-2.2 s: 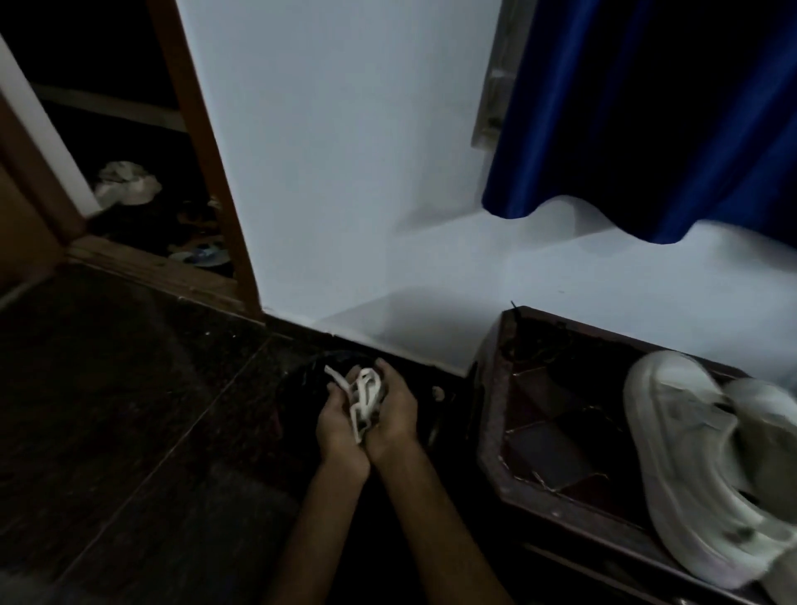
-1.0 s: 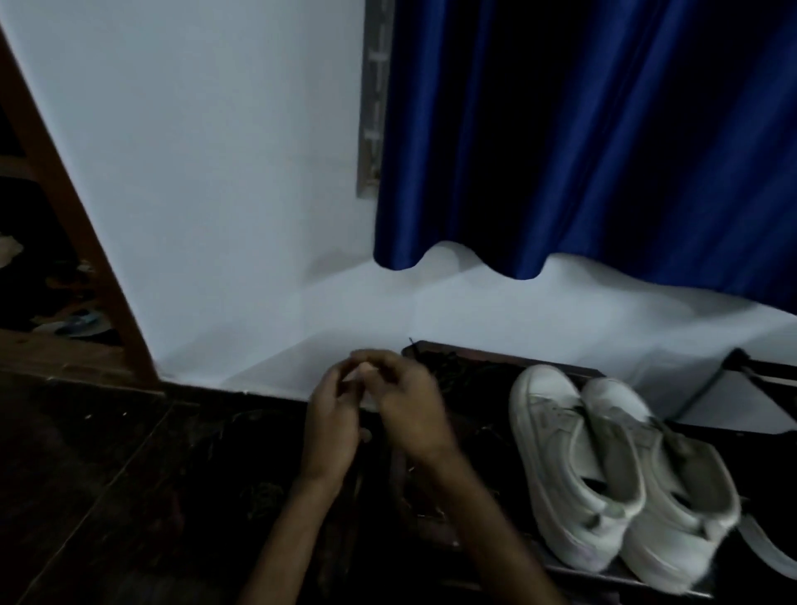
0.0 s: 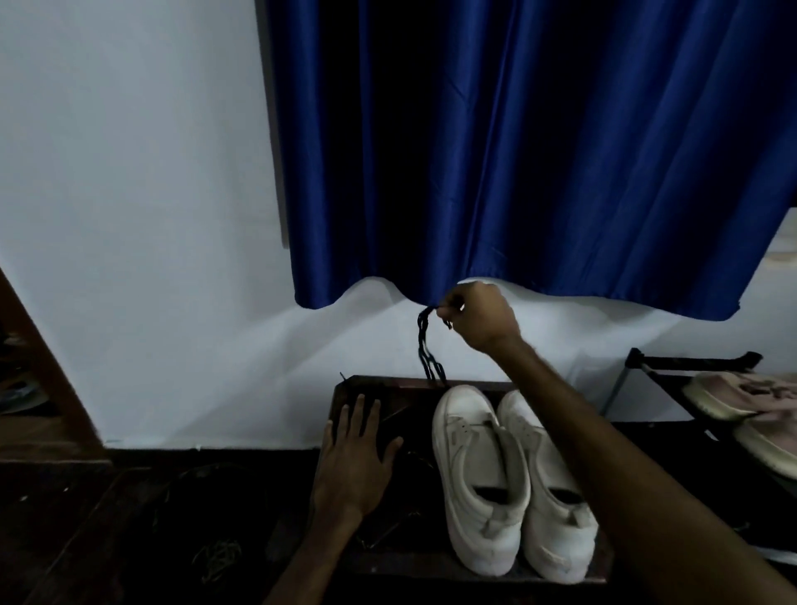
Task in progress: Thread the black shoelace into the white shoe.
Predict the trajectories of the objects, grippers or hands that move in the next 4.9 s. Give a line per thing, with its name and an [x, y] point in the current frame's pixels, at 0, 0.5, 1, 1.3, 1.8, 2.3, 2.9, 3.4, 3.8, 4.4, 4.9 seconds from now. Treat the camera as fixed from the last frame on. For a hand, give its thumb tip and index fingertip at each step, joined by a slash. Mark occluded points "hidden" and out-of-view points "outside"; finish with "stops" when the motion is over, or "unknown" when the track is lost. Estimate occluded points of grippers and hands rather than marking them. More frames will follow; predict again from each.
black shoelace: [427, 346] [459, 290] [433, 284] [466, 221] [476, 249] [458, 329] [485, 420] [490, 379] [500, 385] [540, 407] [556, 401]
white sneaker: [479, 480] [479, 480] [479, 480] [479, 480] [479, 480] [479, 480] [479, 480] [479, 480] [479, 480] [491, 483] [419, 505]
left hand: [401, 438]/[374, 394] [402, 367]/[380, 349] [438, 216]/[448, 238] [420, 211]/[417, 233] [347, 251]/[352, 269] [300, 317]/[289, 344] [410, 299]/[436, 227] [477, 321]/[467, 277] [495, 330]/[488, 295] [508, 472]/[483, 467] [407, 555]/[368, 534]
right hand: [443, 311]/[444, 314] [491, 206]/[493, 206] [541, 201]/[534, 193] [557, 207]/[547, 202] [615, 248]/[625, 245] [630, 245]/[631, 240] [577, 283]/[571, 283] [502, 355]/[484, 316] [512, 345]/[505, 333] [573, 341]/[577, 333] [640, 311]/[636, 306]

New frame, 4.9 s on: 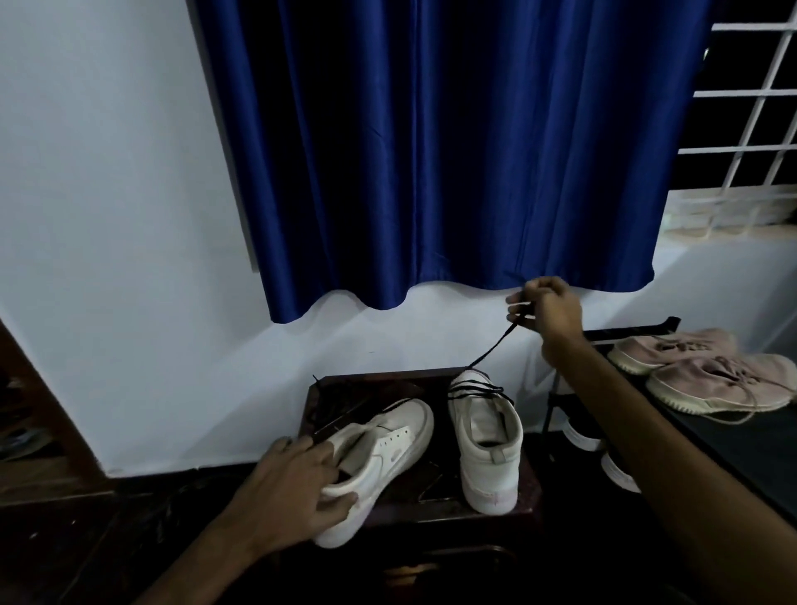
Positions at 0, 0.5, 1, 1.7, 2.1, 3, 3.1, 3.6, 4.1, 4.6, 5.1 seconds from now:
black shoelace: [476, 372] [419, 386] [410, 411] [471, 391] [472, 388] [469, 388] [386, 413] [389, 397] [461, 389] stops
white sneaker: [371, 469] [369, 475] [358, 477] [356, 476] [362, 478] [362, 474] [361, 474] [363, 474] [360, 474] [360, 478] [399, 475]
left hand: [356, 502]/[327, 494] [406, 430]/[386, 411] [386, 431]/[375, 444] [389, 430]/[376, 445] [379, 416]/[381, 424] [376, 407]/[375, 405] [368, 404]/[368, 402] [385, 413]/[363, 431] [350, 420]/[349, 418] [349, 423]/[355, 420] [373, 430]/[371, 428]
right hand: [530, 291]/[525, 288] [417, 388]/[414, 384] [407, 406]/[413, 412] [403, 426]/[405, 421] [405, 425]/[405, 419] [397, 414]/[396, 403] [384, 398]/[382, 398] [379, 354]/[376, 357] [375, 412]/[375, 419] [368, 415]/[372, 420] [378, 418]/[379, 422]

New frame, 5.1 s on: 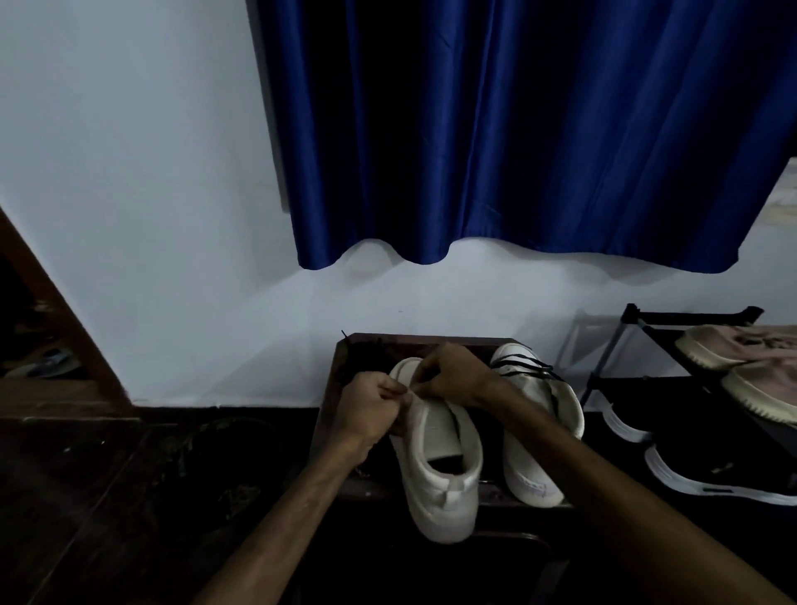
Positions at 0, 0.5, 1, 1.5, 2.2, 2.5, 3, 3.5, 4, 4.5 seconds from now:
black shoelace: [517, 367] [401, 399] [412, 399] [402, 395] [428, 395] [412, 405] [426, 395] [420, 387] [419, 376] [417, 351]
white sneaker: [436, 452] [443, 449] [441, 451] [442, 448] [445, 449] [442, 449] [447, 449] [437, 447] [432, 432] [443, 434]
left hand: [408, 399]/[407, 397] [376, 407]/[383, 406] [409, 400]/[410, 392] [332, 375]/[341, 379] [425, 413]/[418, 409] [420, 410]/[399, 398] [422, 404]/[389, 390] [406, 360]/[383, 369] [414, 394]/[381, 365] [402, 340]/[397, 333]
right hand: [415, 386]/[415, 390] [424, 413]/[417, 400] [430, 388]/[439, 358] [446, 392]/[441, 373] [452, 388]/[445, 394] [438, 408]/[437, 390] [442, 391]/[462, 390] [453, 337]/[478, 349] [424, 380]/[443, 395] [426, 386]/[426, 377]

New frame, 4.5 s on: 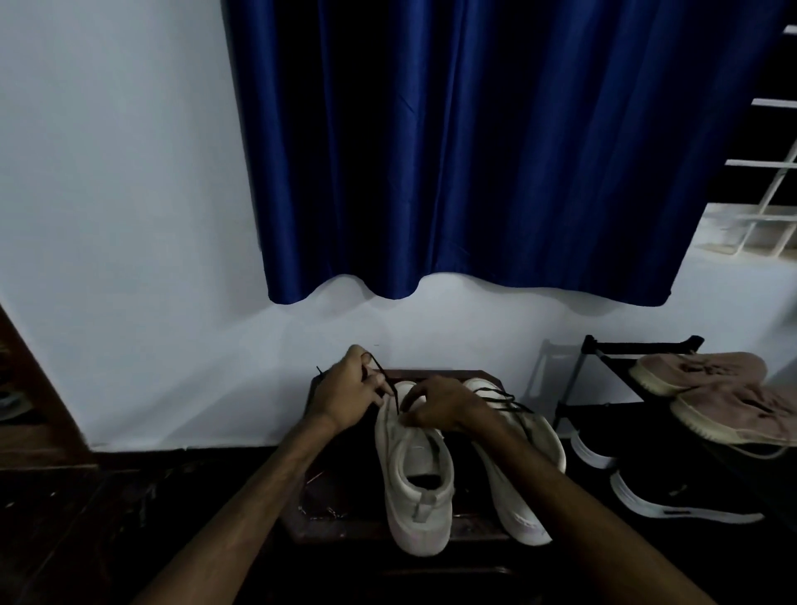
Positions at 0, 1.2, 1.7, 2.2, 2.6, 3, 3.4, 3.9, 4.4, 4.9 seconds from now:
black shoelace: [391, 387] [399, 412] [372, 363] [388, 416] [382, 418] [381, 416] [394, 420] [379, 411] [431, 374] [426, 337]
left hand: [377, 376]/[372, 369] [368, 262]/[357, 296] [345, 217]/[334, 241] [387, 432]/[373, 423] [369, 410]/[371, 428] [332, 333]/[351, 323] [386, 420]/[381, 417] [332, 392]/[327, 394] [333, 325]/[343, 346] [359, 107]/[384, 133]
right hand: [399, 421]/[400, 412] [415, 336]/[411, 342] [393, 404]/[399, 397] [425, 378]/[415, 380] [403, 424]/[421, 412] [400, 430]/[416, 404] [405, 432]/[416, 405] [406, 429]/[417, 403] [436, 299]/[425, 306] [425, 206]/[393, 166]

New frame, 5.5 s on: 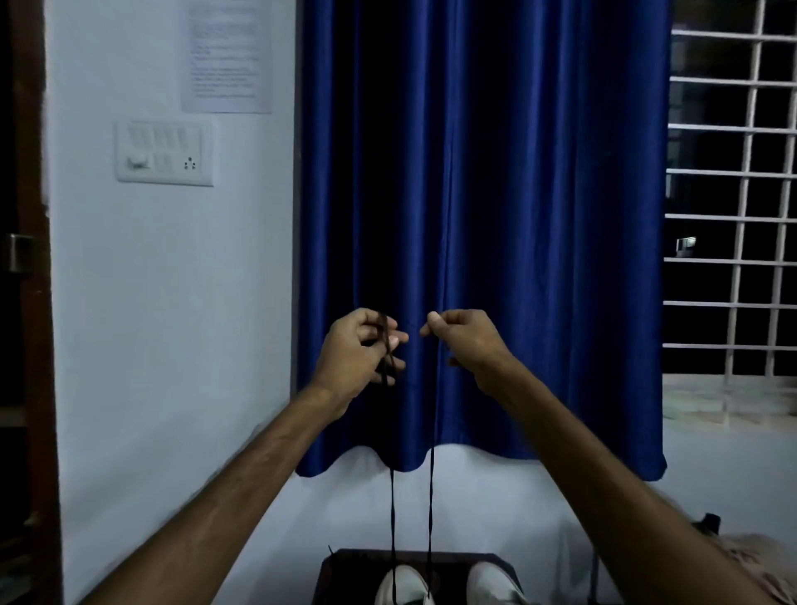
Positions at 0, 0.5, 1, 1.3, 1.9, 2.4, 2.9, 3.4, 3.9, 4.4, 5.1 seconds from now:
black shoelace: [431, 480] [428, 478] [432, 493] [405, 603] [414, 603] outside [433, 474] [428, 454] [422, 491] [423, 548] [423, 553]
left hand: [395, 336]/[394, 327] [394, 312]/[403, 308] [353, 382]/[375, 363] [399, 556]/[401, 558] [403, 596]/[406, 588] [380, 541]/[392, 542] [371, 293]/[389, 291] [403, 266]/[409, 268] [375, 368]/[386, 390] outside [304, 600]/[306, 596]
right hand: [432, 310]/[422, 332] [426, 309]/[411, 319] [439, 375]/[426, 384] [450, 563]/[431, 557] [437, 595]/[442, 597] [457, 528]/[440, 521] [421, 295]/[418, 301] [421, 262]/[415, 264] [428, 312]/[427, 317] [410, 458]/[409, 462] [409, 459]/[406, 461]

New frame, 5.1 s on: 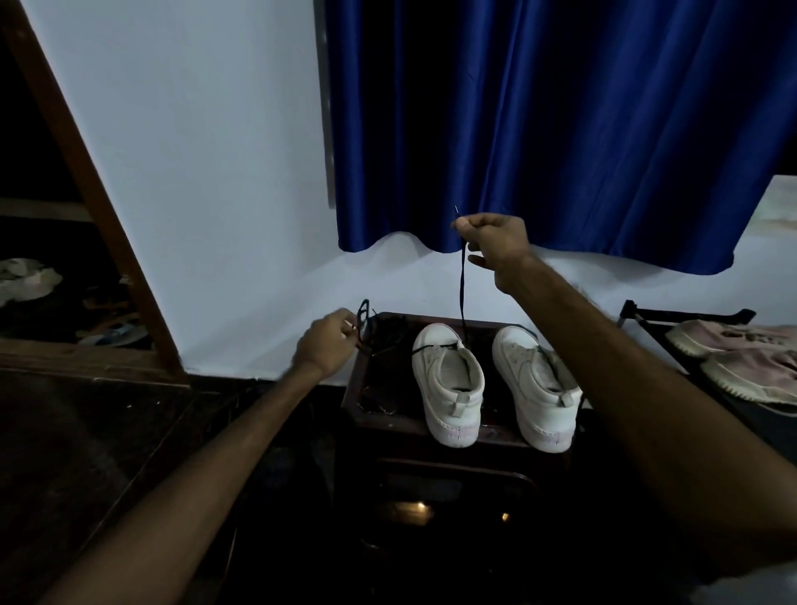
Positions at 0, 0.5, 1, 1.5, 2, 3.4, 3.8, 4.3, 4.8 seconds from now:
black shoelace: [462, 306] [456, 308] [462, 308] [462, 307] [465, 286] [490, 210] [491, 204] [494, 198] [499, 201]
left hand: [355, 333]/[356, 331] [351, 387]/[369, 386] [368, 375]/[353, 373] [360, 384]/[361, 380] [377, 219]/[377, 211] outside outside outside outside
right hand: [457, 222]/[454, 224] [457, 233]/[455, 238] [460, 241]/[458, 245] [455, 244]/[455, 248] [467, 200]/[462, 203] outside outside outside outside

